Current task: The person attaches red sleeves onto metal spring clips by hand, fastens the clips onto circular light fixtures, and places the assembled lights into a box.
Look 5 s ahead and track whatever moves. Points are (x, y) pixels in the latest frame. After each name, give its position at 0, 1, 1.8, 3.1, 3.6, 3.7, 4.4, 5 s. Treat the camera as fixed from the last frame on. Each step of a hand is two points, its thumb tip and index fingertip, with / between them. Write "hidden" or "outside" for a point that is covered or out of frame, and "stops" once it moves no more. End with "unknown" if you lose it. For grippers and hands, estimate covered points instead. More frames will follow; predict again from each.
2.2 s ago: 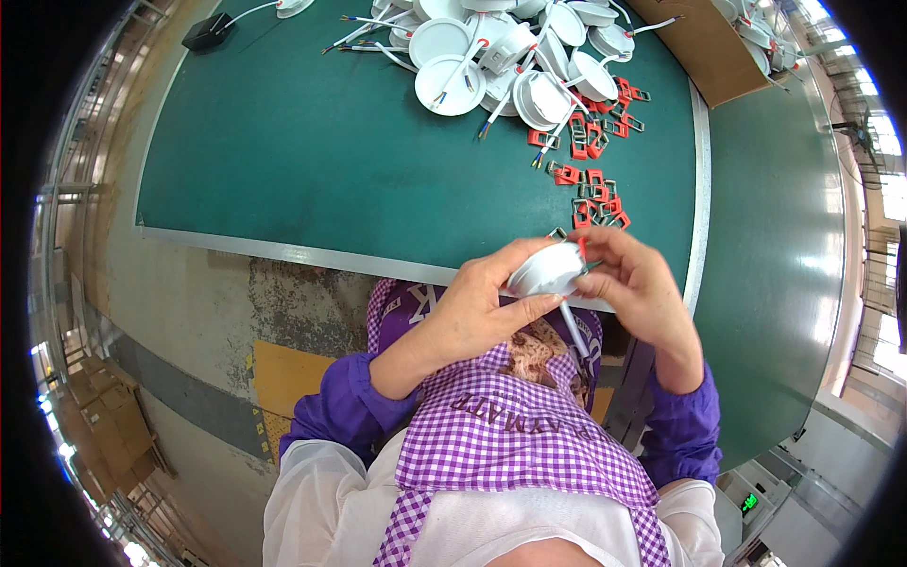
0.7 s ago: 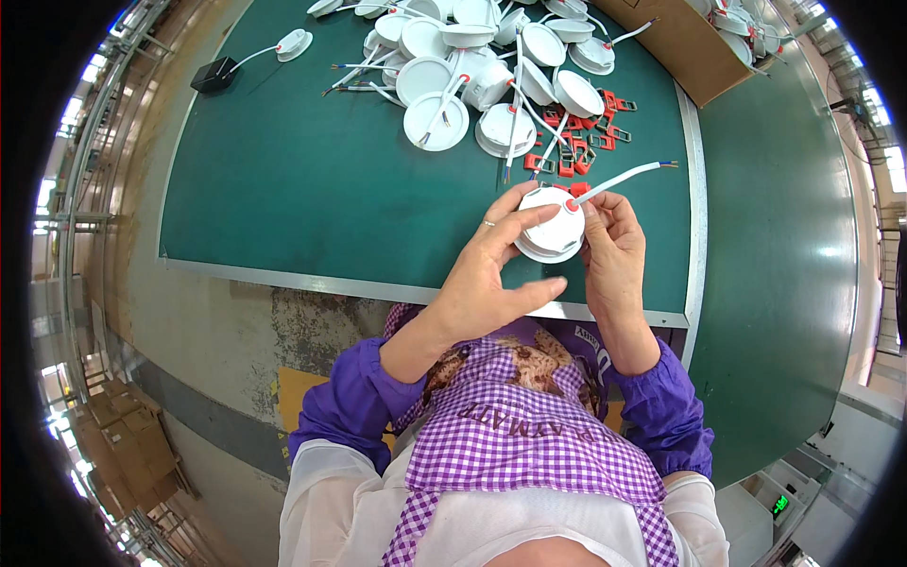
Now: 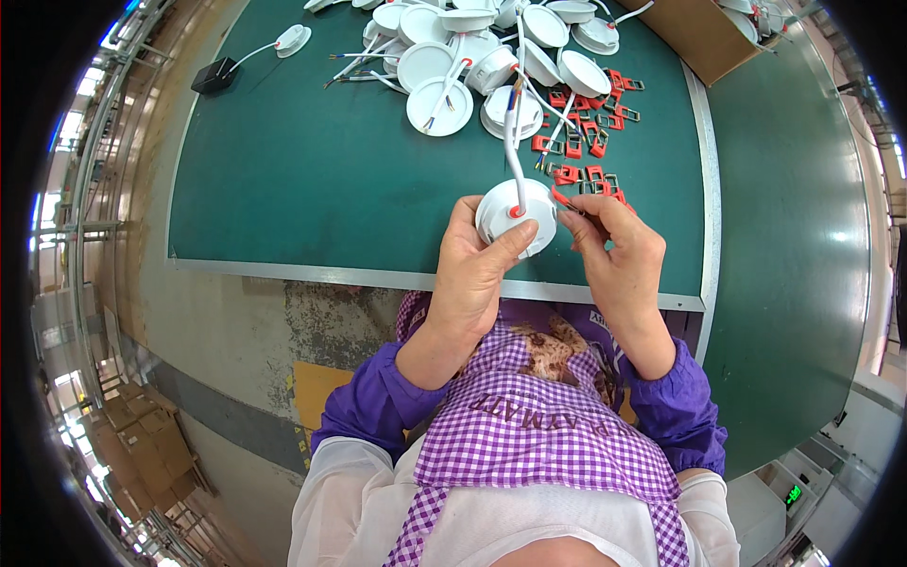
white round light with cable: (516, 218) (514, 242) (467, 239) (524, 236) (539, 228) (555, 211) hidden hidden
white round light with cable: (439, 106) (439, 106) (439, 106) (439, 106) (439, 106) (439, 106) (445, 117) (375, 153)
red-sleeved spring clip: (564, 201) (559, 230) hidden hidden hidden hidden hidden hidden
red-sleeved spring clip: hidden hidden (548, 163) (560, 212) (578, 205) (590, 185) hidden hidden
red-sleeved spring clip: hidden hidden hidden hidden (544, 143) (544, 143) (546, 147) (556, 159)
left hand: (529, 222)/(511, 197) (532, 263)/(515, 226) (460, 243)/(465, 215) (543, 254)/(538, 224) (561, 253)/(558, 219) (563, 233)/(557, 189) (456, 141)/(440, 93) (329, 164)/(388, 133)
right hand: (569, 216)/(578, 203) (560, 250)/(575, 211) (557, 174)/(564, 164) (569, 239)/(569, 218) (581, 233)/(576, 186) (602, 202)/(594, 163) (567, 153)/(568, 141) (563, 168)/(565, 162)

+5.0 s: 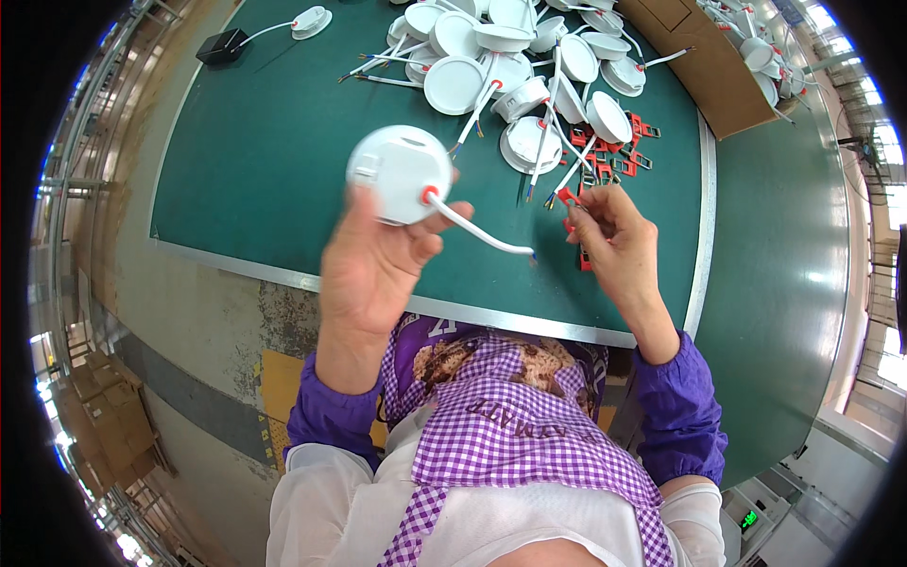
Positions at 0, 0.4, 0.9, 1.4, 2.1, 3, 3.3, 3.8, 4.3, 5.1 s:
white round light with cable: (400, 174) (516, 236) (517, 233) (528, 241) (524, 320) (488, 243) (490, 247) (486, 237) (494, 243) (503, 249)
red-sleeved spring clip: (570, 198) (563, 209) (555, 225) (572, 227) (550, 307) hidden hidden hidden hidden hidden
red-sleeved spring clip: hidden hidden hidden hidden (578, 222) (572, 220) (564, 218) (544, 223) (542, 227) (553, 232)
left hand: (350, 179)/(413, 152) (533, 248)/(524, 219) (539, 250)/(523, 228) (550, 269)/(537, 239) (539, 343)/(544, 301) (488, 256)/(483, 222) (484, 252)/(485, 228) (484, 244)/(484, 223) (496, 246)/(495, 229) (506, 256)/(502, 234)
right hand: (576, 210)/(579, 203) (570, 226)/(578, 217) (560, 251)/(566, 236) (567, 254)/(581, 233) (561, 324)/(562, 274) (575, 234)/(587, 218) (568, 230)/(580, 220) (553, 227)/(565, 211) (538, 243)/(552, 215) (550, 237)/(554, 231)

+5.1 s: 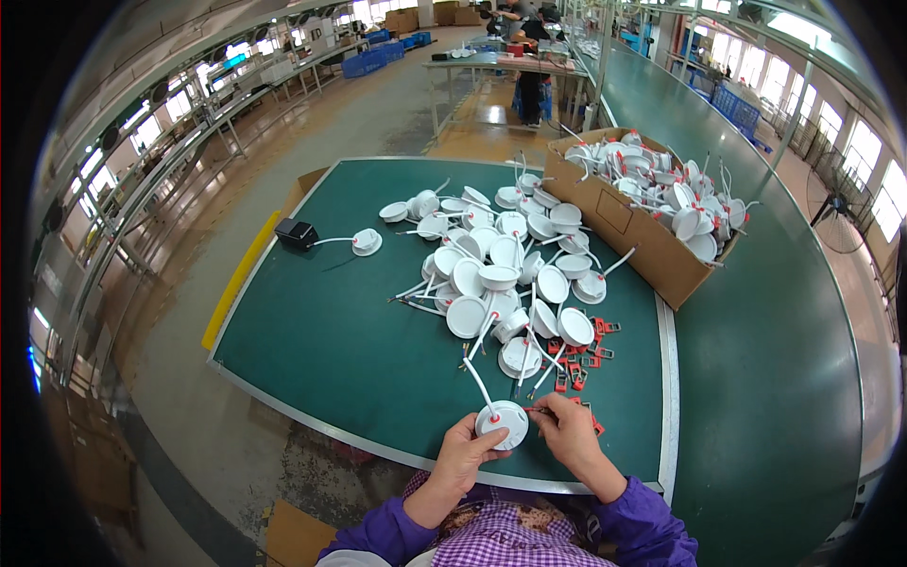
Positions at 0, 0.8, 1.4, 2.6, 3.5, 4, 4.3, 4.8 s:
white round light with cable: (520, 357) (520, 357) (520, 357) (520, 357) (512, 380) (535, 410) (524, 404) (526, 409)
white round light with cable: (510, 325) (510, 325) (510, 325) (510, 325) (498, 335) (515, 347) (521, 357) (509, 360)
red-sleeved spring clip: hidden hidden hidden hidden (582, 378) (584, 383) (563, 402) (552, 405)
left hand: (502, 429)/(500, 415) (518, 422)/(506, 413) (520, 429)/(515, 406) (526, 417)/(529, 389) (514, 391)/(501, 354) (519, 395)/(537, 381) (531, 406)/(517, 385) (537, 418)/(521, 397)
right hand: (534, 414)/(537, 410) (537, 416)/(541, 406) (539, 419)/(542, 412) (692, 225)/(697, 209) (577, 384)/(588, 371) (589, 382)/(592, 380) (569, 407)/(574, 403) (553, 420)/(555, 413)

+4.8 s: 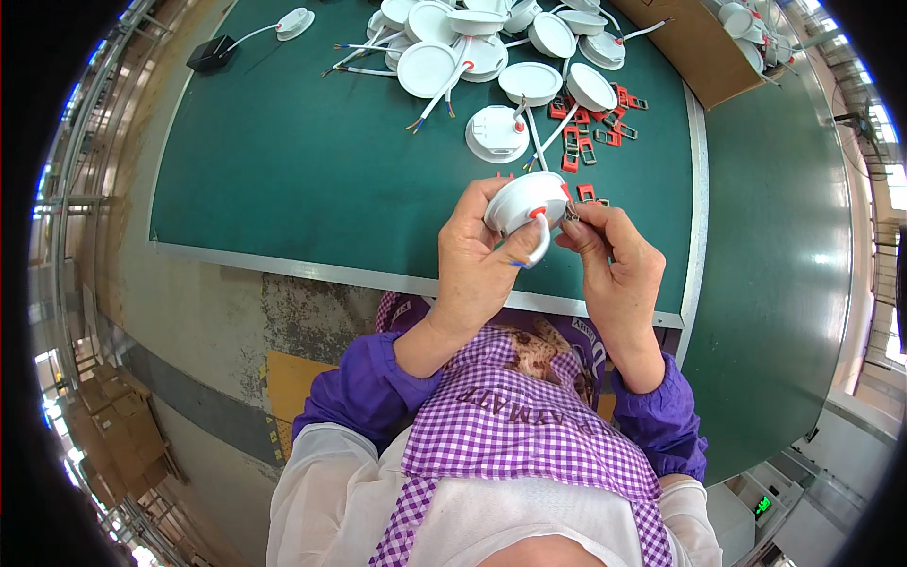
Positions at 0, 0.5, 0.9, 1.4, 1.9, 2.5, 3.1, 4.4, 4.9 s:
white round light with cable: (527, 206) (532, 234) (533, 273) (472, 246) (491, 253) (510, 257) (523, 249) (523, 268) (701, 13)
red-sleeved spring clip: (568, 201) (576, 226) (576, 269) hidden hidden hidden hidden (485, 292) (658, 1)
red-sleeved spring clip: hidden hidden hidden hidden (572, 220) (578, 214) (555, 232) (565, 243) (748, 33)
left hand: (546, 221)/(520, 186) (544, 253)/(531, 216) (544, 295)/(540, 261) (479, 272)/(472, 233) (495, 259)/(493, 225) (528, 270)/(518, 235) (541, 266)/(531, 233) (538, 294)/(541, 252) (521, 182)/(494, 114)
right hand: (570, 224)/(573, 214) (568, 251)/(584, 224) (568, 290)/(578, 243) (594, 257)/(597, 235) (578, 237)/(583, 215) (587, 219)/(589, 204) (573, 259)/(571, 239) (569, 273)/(571, 217) (723, 54)/(738, 28)

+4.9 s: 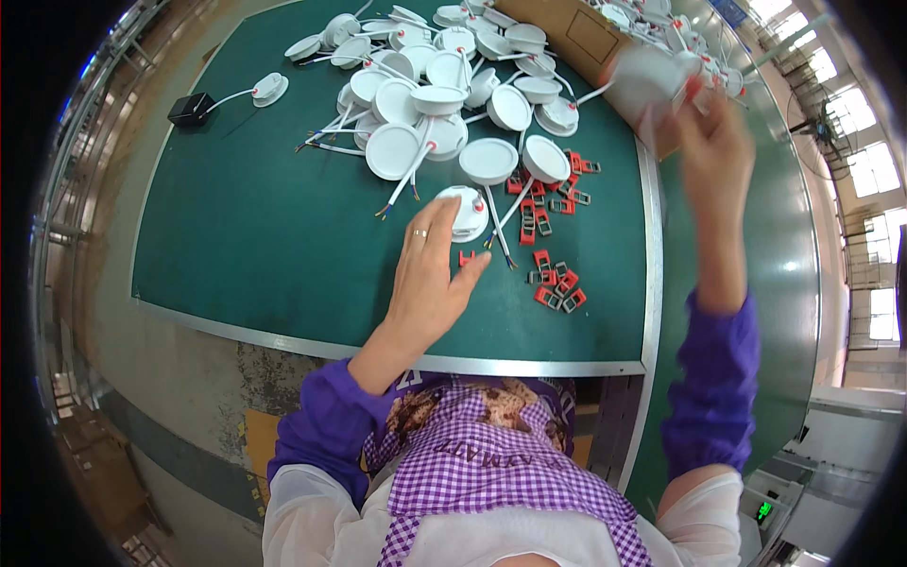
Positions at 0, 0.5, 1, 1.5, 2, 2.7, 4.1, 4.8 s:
white round light with cable: (461, 213) (465, 205) (439, 275) (475, 315) (473, 303) (476, 301) (486, 325) (466, 313)
red-sleeved spring clip: hidden hidden hidden hidden (521, 295) (518, 287) (523, 312) (436, 330)
left hand: (486, 255)/(461, 194) (481, 223)/(464, 170) (465, 282)/(433, 238) (472, 313)/(464, 285) (467, 300)/(457, 278) (490, 316)/(465, 285) (500, 343)/(489, 310) (469, 332)/(462, 296)
right hand: (668, 118)/(684, 89) (561, 247)/(560, 234) (553, 266)/(550, 247) (554, 267)/(550, 247) (526, 303)/(532, 292) (523, 309)/(526, 296) (522, 333)/(533, 298) (554, 267)/(567, 255)

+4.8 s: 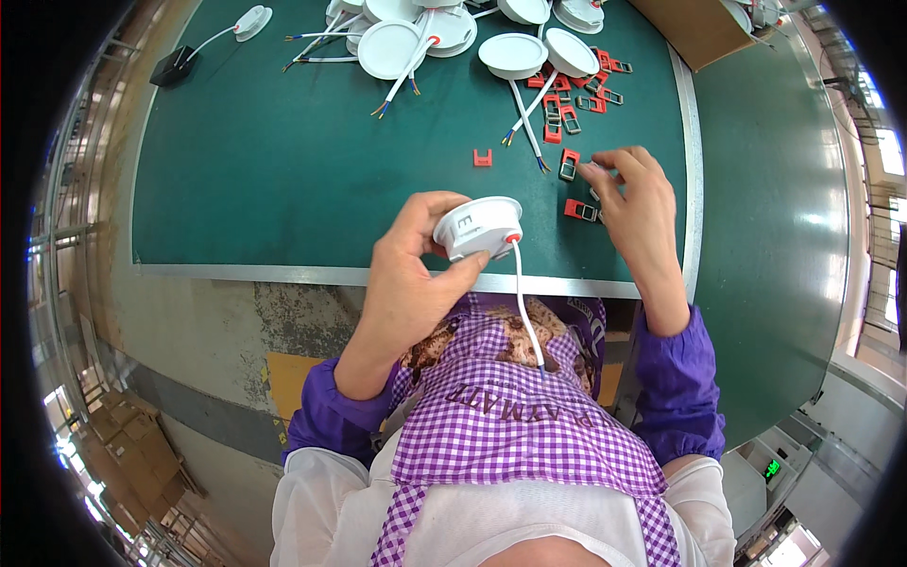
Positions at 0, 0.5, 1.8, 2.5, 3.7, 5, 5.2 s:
white round light with cable: (478, 228) (480, 236) (505, 245) (670, 30) hidden hidden hidden
white round light with cable: (513, 55) (513, 55) (513, 55) (513, 55) (497, 180) (548, 260) (552, 292)
red-sleeved spring clip: (442, 251) hidden hidden (621, 30) hidden hidden hidden
red-sleeved spring clip: (568, 164) (568, 158) (543, 224) (718, 37) hidden hidden hidden
red-sleeved spring clip: (581, 211) (581, 211) (581, 211) (581, 211) (578, 187) (587, 238) (592, 275)
left hand: (482, 251)/(472, 208) (496, 243)/(487, 207) (525, 271)/(519, 238) (521, 118)/(523, 63) (510, 189)/(501, 151) (565, 287)/(559, 247) (566, 315)/(567, 272)
right hand: (582, 174)/(597, 161) (567, 172)/(578, 165) (544, 251)/(552, 206) (728, 53)/(721, 34) (587, 195)/(594, 189) (585, 268)/(596, 210) (586, 299)/(593, 242)

